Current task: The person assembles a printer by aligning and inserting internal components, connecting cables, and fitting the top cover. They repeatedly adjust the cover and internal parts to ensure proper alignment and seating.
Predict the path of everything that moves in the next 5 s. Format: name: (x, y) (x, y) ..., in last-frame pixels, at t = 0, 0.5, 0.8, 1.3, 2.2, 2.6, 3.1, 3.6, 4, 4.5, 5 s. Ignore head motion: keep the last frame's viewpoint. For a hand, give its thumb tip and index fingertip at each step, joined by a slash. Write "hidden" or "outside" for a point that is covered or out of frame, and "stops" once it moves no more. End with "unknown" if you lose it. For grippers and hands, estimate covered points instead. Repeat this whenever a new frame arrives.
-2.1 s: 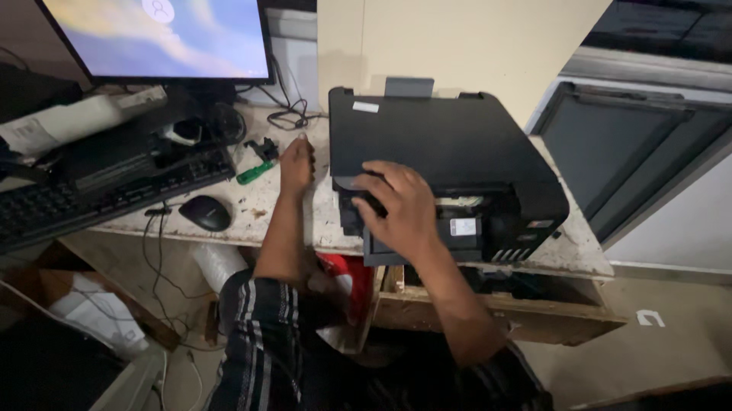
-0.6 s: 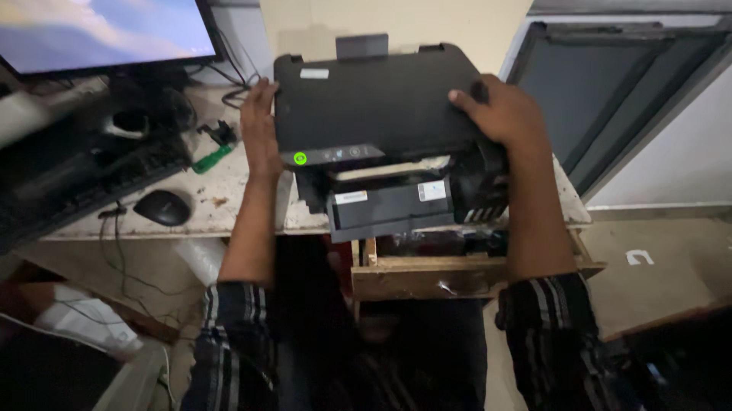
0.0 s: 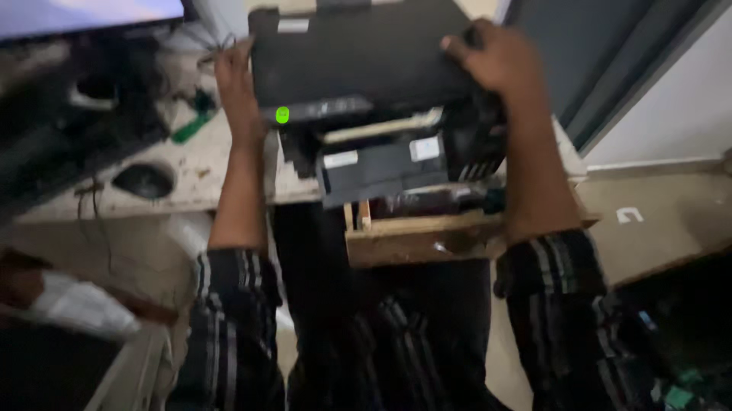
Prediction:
black inkjet printer: (372, 91) (375, 91) (375, 92) (377, 90) (377, 90) (377, 90) (377, 90) (377, 90) (377, 90) (377, 90) (390, 85)
left hand: (251, 67)/(252, 38) (251, 70)/(252, 36) (248, 71)/(253, 35) (236, 69)/(252, 37) (238, 69)/(253, 35) (238, 69)/(253, 35) (238, 69)/(253, 36) (238, 68)/(252, 36) (240, 69)/(252, 36) (235, 62)/(242, 47) (267, 20)/outside
right hand: (445, 45)/(472, 30) (451, 40)/(480, 22) (453, 40)/(484, 19) (455, 35)/(483, 21) (454, 36)/(484, 22) (454, 37)/(484, 23) (454, 36)/(483, 23) (455, 37)/(486, 23) (456, 34)/(480, 21) (442, 103)/(446, 46) (396, 121)/(423, 64)

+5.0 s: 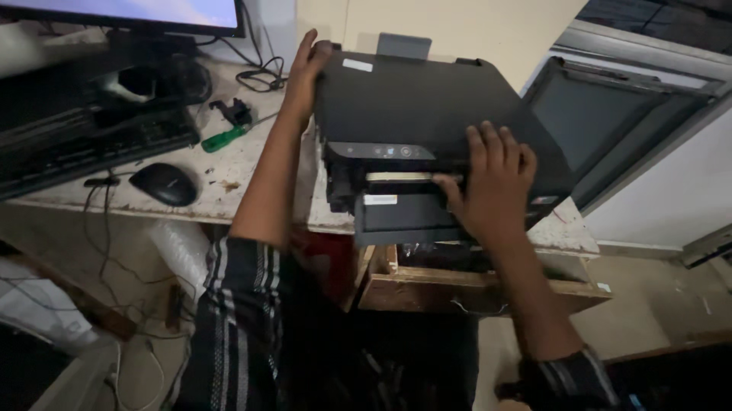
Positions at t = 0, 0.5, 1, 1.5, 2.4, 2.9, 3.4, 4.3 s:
black inkjet printer: (435, 139) (422, 139) (388, 133) (393, 141) (394, 145) (397, 137) (392, 136) (416, 134)
left hand: (322, 55)/(315, 33) (304, 82)/(294, 66) (289, 122)/(274, 89) (302, 143)/(277, 98) (302, 163)/(276, 103) (305, 155)/(276, 103) (304, 150)/(270, 99) (346, 137)/(316, 72)
right hand: (438, 174)/(475, 128) (468, 151)/(477, 115) (489, 128)/(468, 99) (503, 134)/(492, 100) (508, 155)/(515, 133) (493, 148)/(490, 150) (523, 78)/(515, 91) (512, 74)/(485, 113)

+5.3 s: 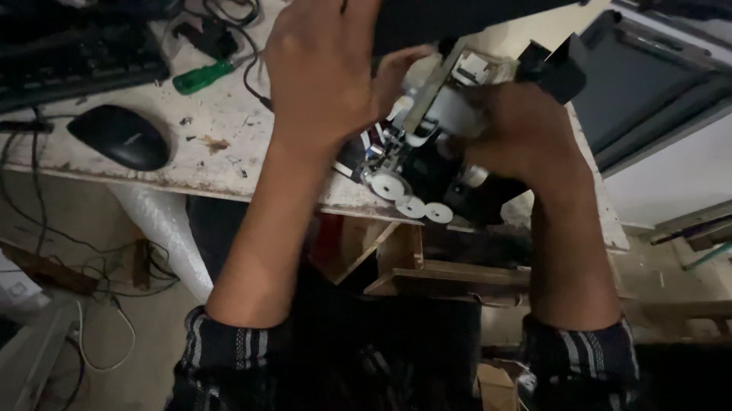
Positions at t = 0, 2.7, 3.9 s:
right hand: (447, 151)/(464, 90) (652, 136)/(675, 106) (536, 158)/(576, 126)

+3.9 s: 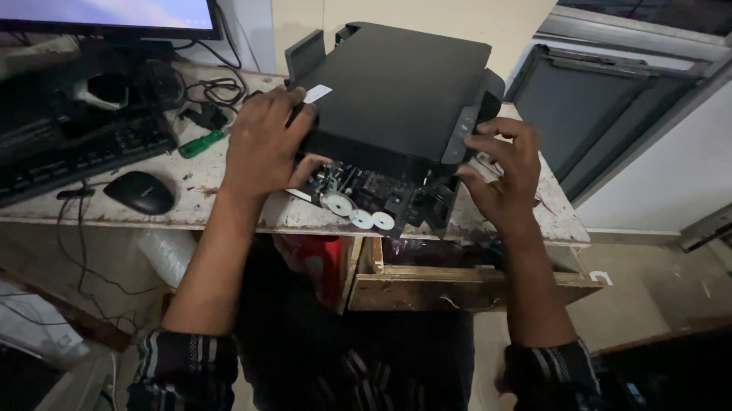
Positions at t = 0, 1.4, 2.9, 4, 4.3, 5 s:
left hand: (332, 154)/(310, 104) (252, 128)/(259, 96) (252, 128)/(265, 105) (253, 126)/(266, 108) stops
right hand: (448, 168)/(470, 139) (439, 188)/(468, 170) (468, 160)/(494, 139) (447, 173)/(455, 168) stops

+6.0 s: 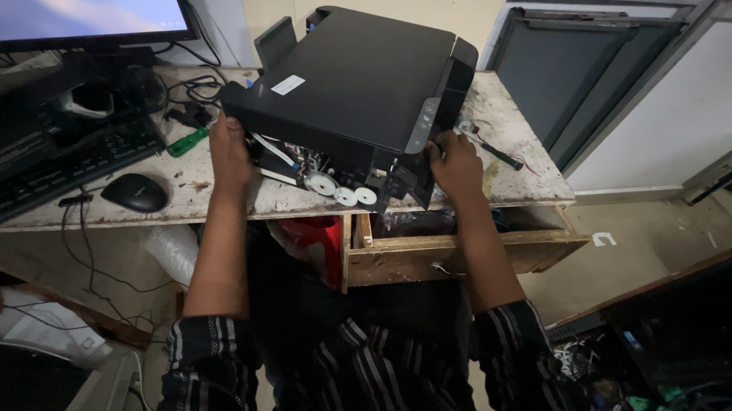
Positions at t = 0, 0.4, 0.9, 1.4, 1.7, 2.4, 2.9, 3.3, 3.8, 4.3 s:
right hand: (429, 146)/(438, 142) (429, 145)/(439, 142) (429, 146)/(438, 143) (430, 148)/(439, 141) (439, 139)/(443, 134) (380, 212)/(374, 190) (374, 209)/(372, 190) (373, 228)/(380, 212) (373, 226)/(374, 193) (374, 225)/(383, 204)

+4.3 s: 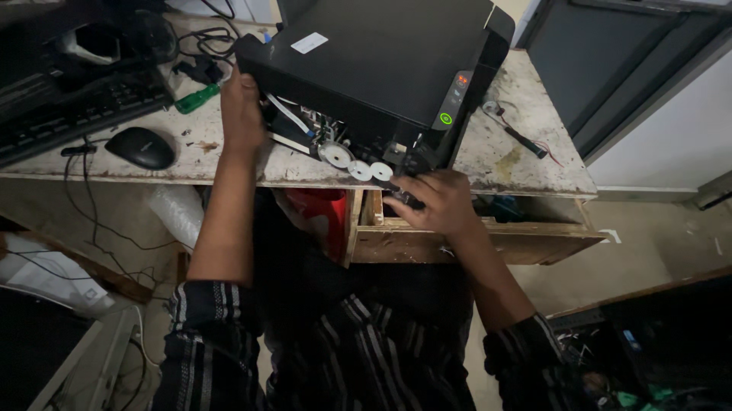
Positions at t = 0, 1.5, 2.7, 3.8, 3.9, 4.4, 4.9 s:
black inkjet printer: (373, 76) (373, 76) (373, 76) (392, 79) (390, 82) stops
left hand: (244, 76)/(262, 55) (245, 75)/(256, 60) (249, 75)/(255, 54) (315, 110)/(273, 56) (315, 111)/(272, 56) (301, 109)/(263, 56) (291, 107)/(259, 52)
right hand: (386, 202)/(398, 181) (386, 206)/(391, 183) (442, 165)/(447, 174) (488, 74)/(521, 40) (489, 79)/(525, 42) (510, 107)/(534, 76) (518, 129)/(523, 123)

